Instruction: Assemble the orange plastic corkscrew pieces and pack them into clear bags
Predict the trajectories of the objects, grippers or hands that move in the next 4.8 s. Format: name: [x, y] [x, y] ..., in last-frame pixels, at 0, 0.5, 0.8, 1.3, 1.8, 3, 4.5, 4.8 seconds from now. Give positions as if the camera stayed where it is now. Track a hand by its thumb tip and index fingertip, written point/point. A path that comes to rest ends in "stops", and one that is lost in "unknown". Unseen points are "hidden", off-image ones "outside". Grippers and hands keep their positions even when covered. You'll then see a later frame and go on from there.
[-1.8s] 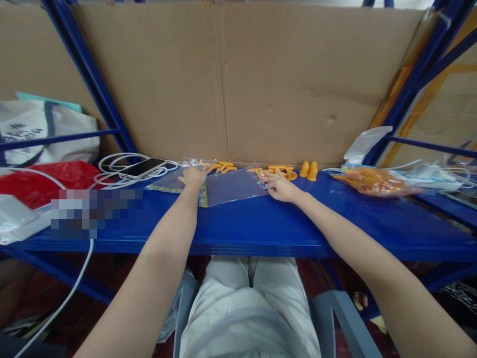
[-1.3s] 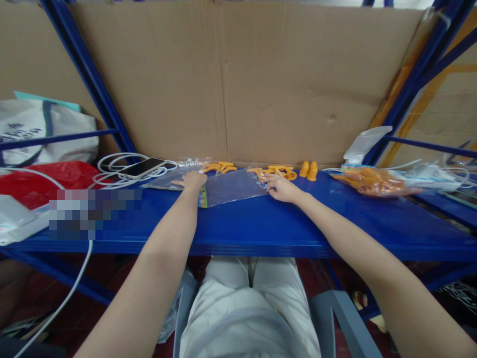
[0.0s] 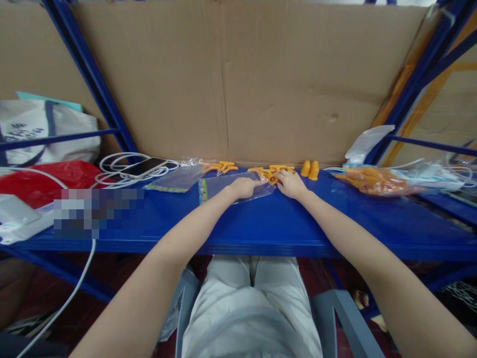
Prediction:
clear plastic bag with printed header: [233, 187] [232, 187] [232, 186] [234, 185] [238, 185] [246, 183] [261, 186] [258, 185]
orange plastic corkscrew piece: [282, 168] [283, 170] [282, 170] [279, 165] [279, 174] [258, 185] [251, 192] [247, 193]
left hand: [252, 187]/[265, 183] [255, 187]/[262, 186] [254, 186]/[258, 184] [259, 184]/[260, 188] [261, 181]/[266, 183] [227, 170]/[215, 171] [251, 175]/[249, 174] [241, 176]/[243, 174]
right hand: [278, 181]/[274, 174] [279, 180]/[279, 175] [279, 180]/[278, 174] [291, 158]/[286, 157] [283, 162]/[281, 162] [268, 187]/[263, 179] [266, 191]/[260, 186] [267, 186]/[260, 183]

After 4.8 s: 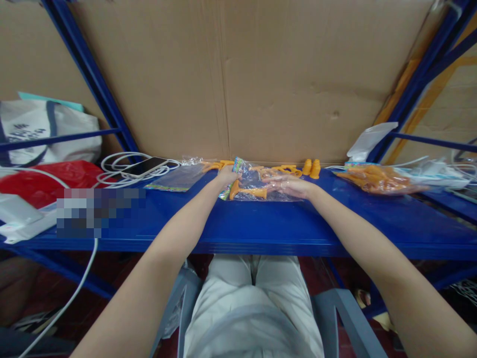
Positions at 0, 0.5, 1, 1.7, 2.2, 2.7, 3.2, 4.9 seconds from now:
clear plastic bag with printed header: [259, 184] [252, 182] [252, 181] [255, 182] [254, 181] [255, 183] [260, 185] [239, 181]
orange plastic corkscrew piece: [248, 192] [241, 188] [241, 188] [241, 188] [241, 188] [245, 190] [252, 193] [229, 185]
orange plastic corkscrew piece: hidden [289, 173] [289, 172] [296, 162] [294, 168] [276, 178] [266, 177] [233, 176]
left hand: [242, 175]/[244, 173] [229, 176]/[231, 173] [229, 176]/[230, 174] [232, 178]/[233, 176] [231, 177]/[232, 177] [234, 176]/[236, 178] [243, 174]/[242, 177] [227, 166]/[225, 169]
right hand: [268, 185]/[261, 182] [288, 173]/[285, 168] [285, 179]/[284, 173] [301, 165]/[302, 160] [305, 162]/[307, 158] [286, 172]/[286, 168] [273, 174]/[277, 174] [282, 185]/[266, 179]

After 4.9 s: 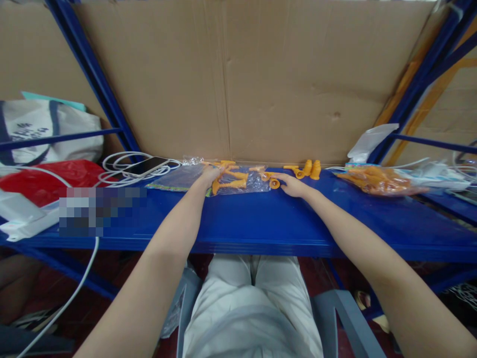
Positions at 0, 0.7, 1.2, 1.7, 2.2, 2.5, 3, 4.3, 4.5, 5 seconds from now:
clear plastic bag with printed header: [240, 181] [241, 183] [242, 184] [244, 186] [244, 186] [245, 186] [249, 188] [254, 190] stops
orange plastic corkscrew piece: [230, 185] [234, 189] [234, 189] [234, 189] [234, 189] [234, 189] [240, 192] [245, 194] stops
orange plastic corkscrew piece: [234, 176] [238, 179] [242, 181] [244, 181] [249, 183] [250, 183] [253, 185] stops
orange plastic corkscrew piece: [272, 181] [280, 174] [277, 181] [282, 183] [282, 188] [284, 188] [275, 193] [267, 188] stops
right hand: [283, 186]/[267, 180] [278, 178]/[273, 173] [275, 186]/[266, 178] [278, 187]/[270, 182] [278, 190]/[278, 192] [281, 191]/[282, 195] [267, 197]/[261, 182] [269, 185]/[260, 182] [270, 184]/[266, 182] [270, 185]/[272, 183]

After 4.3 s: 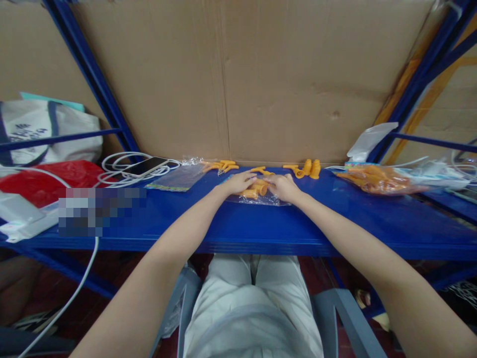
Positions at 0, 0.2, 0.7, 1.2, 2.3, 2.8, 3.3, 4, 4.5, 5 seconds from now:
orange plastic corkscrew piece: [267, 188] [267, 186] [268, 185] hidden [262, 182] [262, 183] [262, 184] [260, 184] [258, 185] [256, 184]
left hand: [256, 178]/[257, 176] [255, 180]/[256, 178] [252, 177]/[248, 174] [246, 171]/[244, 170] [248, 173]/[246, 168] [250, 177]/[250, 169] [251, 179]/[248, 169] [255, 186]/[250, 171] [254, 183]/[249, 168] [250, 183]/[249, 169]
right hand: [268, 184]/[260, 182] [269, 183]/[265, 181] [269, 185]/[271, 182] unknown

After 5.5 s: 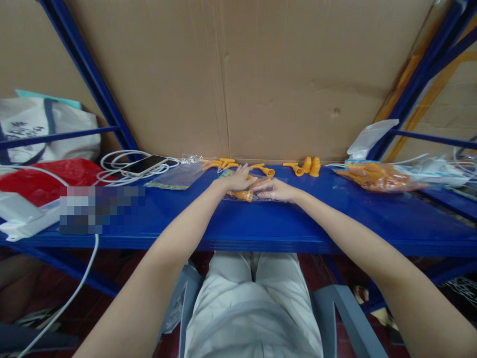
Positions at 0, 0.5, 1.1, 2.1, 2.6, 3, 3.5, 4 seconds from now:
clear plastic bag with printed header: [250, 187] [249, 185] [235, 181] [236, 181] [243, 182] [252, 184] [252, 182] [248, 180]
orange plastic corkscrew piece: [240, 195] [239, 193] [229, 188] [231, 188] [239, 190] [246, 192] [246, 188] [243, 187]
orange plastic corkscrew piece: [258, 182] [260, 181] [248, 179] [247, 178] [247, 178] hidden hidden hidden
orange plastic corkscrew piece: [262, 168] [262, 168] [263, 168] [280, 172] [266, 183] [262, 183] [268, 185] [262, 181]
left hand: [256, 179]/[252, 168] [255, 180]/[250, 170] [243, 176]/[239, 167] [239, 169]/[235, 163] [239, 167]/[235, 166] [254, 171]/[250, 168] [253, 176]/[244, 170] [245, 170]/[239, 166]
right hand: [255, 198]/[249, 194] [282, 170]/[277, 172] [267, 172]/[264, 171] [280, 176]/[276, 171] [267, 187]/[262, 186] [264, 188]/[261, 187] [278, 177]/[280, 184] [268, 185]/[281, 189]

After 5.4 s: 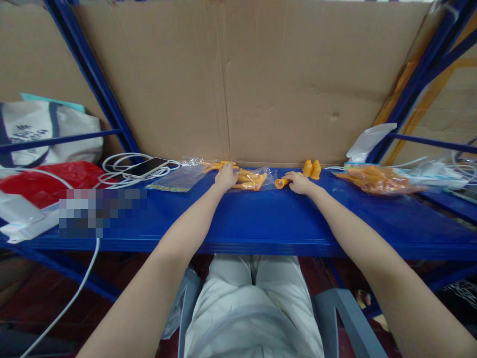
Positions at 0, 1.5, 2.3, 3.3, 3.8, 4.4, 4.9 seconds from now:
clear plastic bag with printed header: [245, 180] [253, 182] [255, 184] [258, 184] [257, 183] [253, 184] [251, 185]
orange plastic corkscrew piece: [287, 182] [275, 181] hidden [274, 184] [273, 185] [261, 185] [260, 186]
left hand: [236, 171]/[234, 163] [244, 172]/[244, 164] [255, 175]/[251, 165] [255, 177]/[252, 167] [256, 177]/[257, 179] [251, 164]/[251, 169] [240, 170]/[240, 177]
right hand: [290, 180]/[281, 177] [273, 186]/[275, 185] unknown

